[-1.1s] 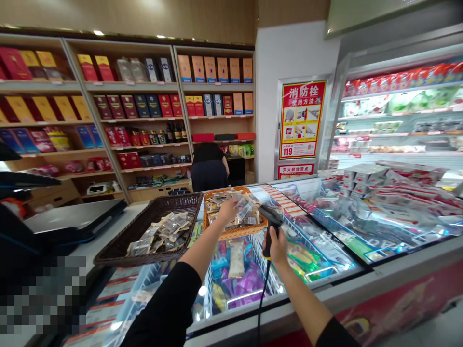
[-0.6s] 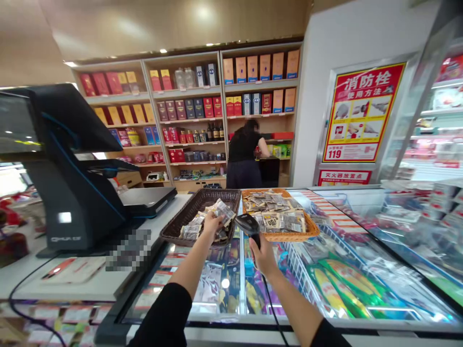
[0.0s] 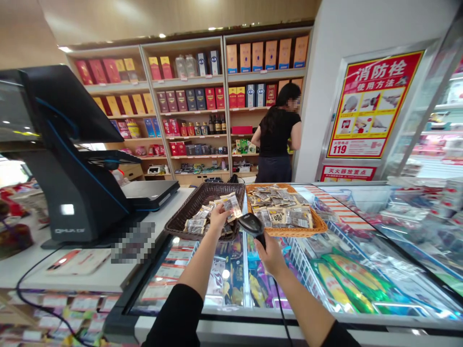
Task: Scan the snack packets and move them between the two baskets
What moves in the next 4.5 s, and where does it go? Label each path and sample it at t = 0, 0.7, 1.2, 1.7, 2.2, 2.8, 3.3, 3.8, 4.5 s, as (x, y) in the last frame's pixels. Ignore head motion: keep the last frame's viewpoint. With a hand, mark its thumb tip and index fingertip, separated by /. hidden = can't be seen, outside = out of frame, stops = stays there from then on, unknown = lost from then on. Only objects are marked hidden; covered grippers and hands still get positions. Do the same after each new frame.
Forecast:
black corded barcode scanner: (253, 228) (304, 224) (327, 231) (273, 221) (262, 227) (266, 227) (314, 225) (317, 226) (270, 227)
left hand: (233, 211)/(231, 204) (253, 209)/(255, 202) (294, 218)/(293, 214) (242, 206)/(237, 208) (239, 206)/(233, 211) (233, 205)/(232, 202) (268, 212)/(269, 209) (278, 215)/(266, 201) (244, 212)/(233, 199)
right hand: (255, 240)/(254, 239) (304, 227)/(302, 235) (329, 235)/(324, 242) (273, 229)/(272, 234) (263, 238)/(262, 241) (267, 237)/(266, 243) (315, 229)/(312, 238) (318, 230)/(314, 239) (270, 236)/(271, 240)

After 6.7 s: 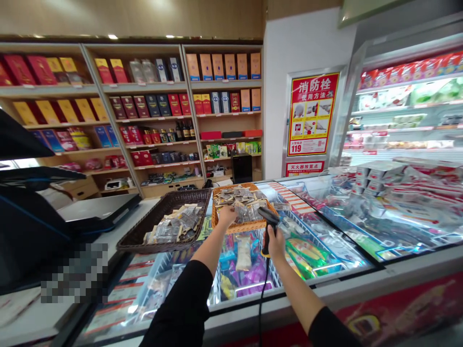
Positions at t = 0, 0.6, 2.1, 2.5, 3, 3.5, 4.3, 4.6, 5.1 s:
black corded barcode scanner: (270, 221) (225, 229) (261, 217) (244, 217) (226, 224) (224, 226) (225, 228) (229, 224) (259, 216)
small clear snack packet: (238, 208) (198, 211) hidden hidden hidden hidden hidden hidden hidden
small clear snack packet: hidden hidden hidden (206, 209) (198, 210) (197, 210) (192, 209) hidden hidden
left hand: (238, 212)/(236, 212) (201, 215)/(199, 215) (231, 218)/(224, 210) (206, 210)/(201, 211) (197, 209)/(195, 210) (196, 210)/(193, 211) (188, 212)/(186, 208) (191, 212)/(191, 204) (234, 221)/(228, 210)
right hand: (269, 224)/(268, 232) (225, 238)/(227, 244) (261, 222)/(260, 230) (245, 223)/(245, 229) (226, 232)/(228, 239) (225, 236)/(227, 243) (226, 239)/(227, 245) (230, 233)/(231, 241) (258, 222)/(258, 230)

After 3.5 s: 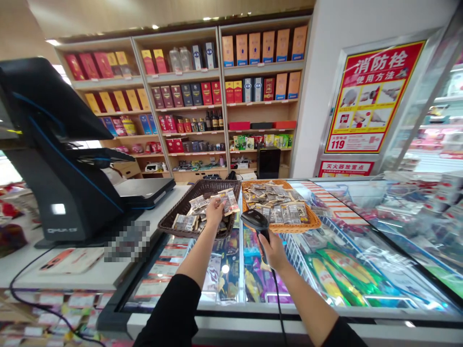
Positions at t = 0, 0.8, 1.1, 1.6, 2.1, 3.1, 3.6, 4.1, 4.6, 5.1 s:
black corded barcode scanner: (258, 224) (258, 226) (263, 222) (298, 219) (286, 219) (260, 226) (306, 223) (304, 224) (267, 224) (256, 230)
small clear snack packet: hidden hidden hidden hidden (245, 200) (231, 198) hidden hidden hidden hidden
small clear snack packet: hidden hidden hidden hidden hidden hidden hidden (275, 211) (234, 203) (234, 205)
left hand: (227, 201)/(223, 201) (219, 202)/(216, 198) (223, 202)/(222, 195) (265, 218)/(258, 205) (246, 203)/(245, 201) (228, 199)/(224, 194) (264, 209)/(265, 203) (275, 212)/(270, 214) (234, 204)/(232, 201) (231, 206)/(229, 203)
right hand: (259, 234)/(259, 242) (260, 238)/(260, 244) (264, 232)/(265, 240) (297, 225)/(295, 234) (286, 227)/(285, 233) (261, 236)/(262, 242) (305, 227)/(304, 236) (305, 230)/(302, 238) (268, 234)/(268, 241) (258, 243)/(258, 248)

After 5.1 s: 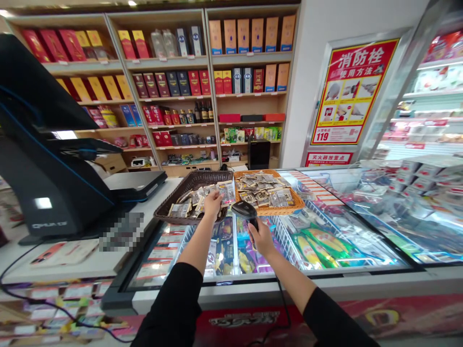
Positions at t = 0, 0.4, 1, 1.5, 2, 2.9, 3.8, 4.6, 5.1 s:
black corded barcode scanner: (247, 213) (253, 211) (297, 206) (273, 201) (241, 210) (280, 205) (270, 204) (246, 210) (293, 204)
small clear snack packet: (226, 193) (216, 193) hidden hidden hidden hidden hidden hidden hidden
small clear snack packet: hidden hidden hidden (241, 183) (217, 190) hidden hidden hidden hidden
small clear snack packet: hidden hidden hidden hidden hidden hidden (235, 184) (224, 190) hidden
left hand: (224, 194)/(221, 191) (211, 195)/(201, 182) (276, 201)/(269, 201) (242, 188)/(239, 189) (219, 195)/(213, 201) (243, 195)/(244, 193) (235, 190)/(231, 189) (224, 195)/(220, 196) (244, 194)/(248, 186)
right hand: (249, 224)/(249, 228) (254, 220)/(254, 226) (297, 209)/(295, 218) (273, 207)/(272, 213) (243, 221)/(242, 223) (279, 208)/(279, 216) (270, 211)/(269, 216) (248, 219)/(248, 224) (291, 207)/(289, 216)

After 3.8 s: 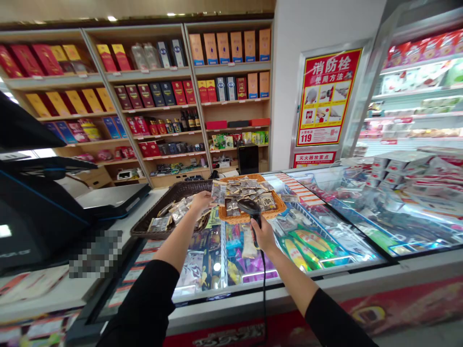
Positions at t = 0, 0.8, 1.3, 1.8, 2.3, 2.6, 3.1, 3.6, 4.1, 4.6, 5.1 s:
black corded barcode scanner: (252, 211) (228, 219) (274, 210) (293, 212) (293, 214) (276, 212) (223, 218) (206, 213) (205, 212) (216, 210) (268, 206)
small clear snack packet: (218, 194) (206, 200) hidden hidden hidden hidden hidden hidden hidden hidden hidden
small clear snack packet: hidden hidden hidden (268, 197) (262, 193) (238, 196) (192, 203) (188, 203) (189, 203) (191, 202) hidden
left hand: (217, 199)/(214, 199) (206, 206)/(202, 207) (226, 203)/(230, 195) (277, 206)/(267, 199) (265, 196)/(261, 197) unknown
right hand: (251, 219)/(252, 224) (229, 230)/(231, 234) (272, 213)/(272, 222) (293, 216)/(290, 223) (295, 217)/(292, 225) (275, 218)/(274, 224) (223, 223)/(224, 229) (206, 218)/(208, 224) (205, 220)/(208, 227) (217, 216)/(220, 223) (268, 210)/(269, 218)

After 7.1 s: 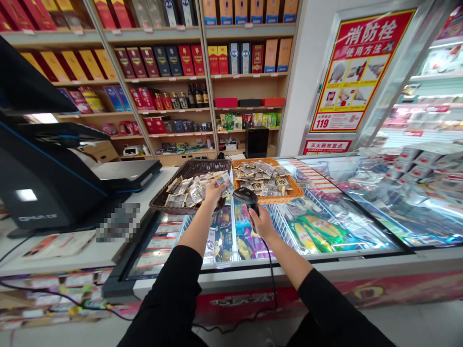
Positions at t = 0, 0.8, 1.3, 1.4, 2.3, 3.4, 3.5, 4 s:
black corded barcode scanner: (247, 200) (250, 202) (250, 203) (250, 203) (260, 199) (272, 193) (262, 193) (256, 198)
small clear snack packet: (223, 183) (222, 185) (222, 183) (221, 184) (208, 175) hidden hidden hidden
small clear snack packet: hidden hidden hidden hidden hidden (248, 171) (236, 176) (234, 178)
left hand: (229, 182)/(226, 179) (228, 183)/(225, 181) (228, 183)/(225, 181) (228, 183)/(225, 181) (215, 200)/(210, 179) (248, 177)/(245, 176) (239, 178)/(236, 177) (235, 181)/(234, 177)
right hand: (249, 208)/(250, 214) (251, 211)/(251, 216) (250, 213)/(249, 215) (250, 213)/(250, 215) (258, 204)/(259, 211) (269, 200)/(268, 203) (260, 204)/(260, 206) (257, 208)/(257, 211)

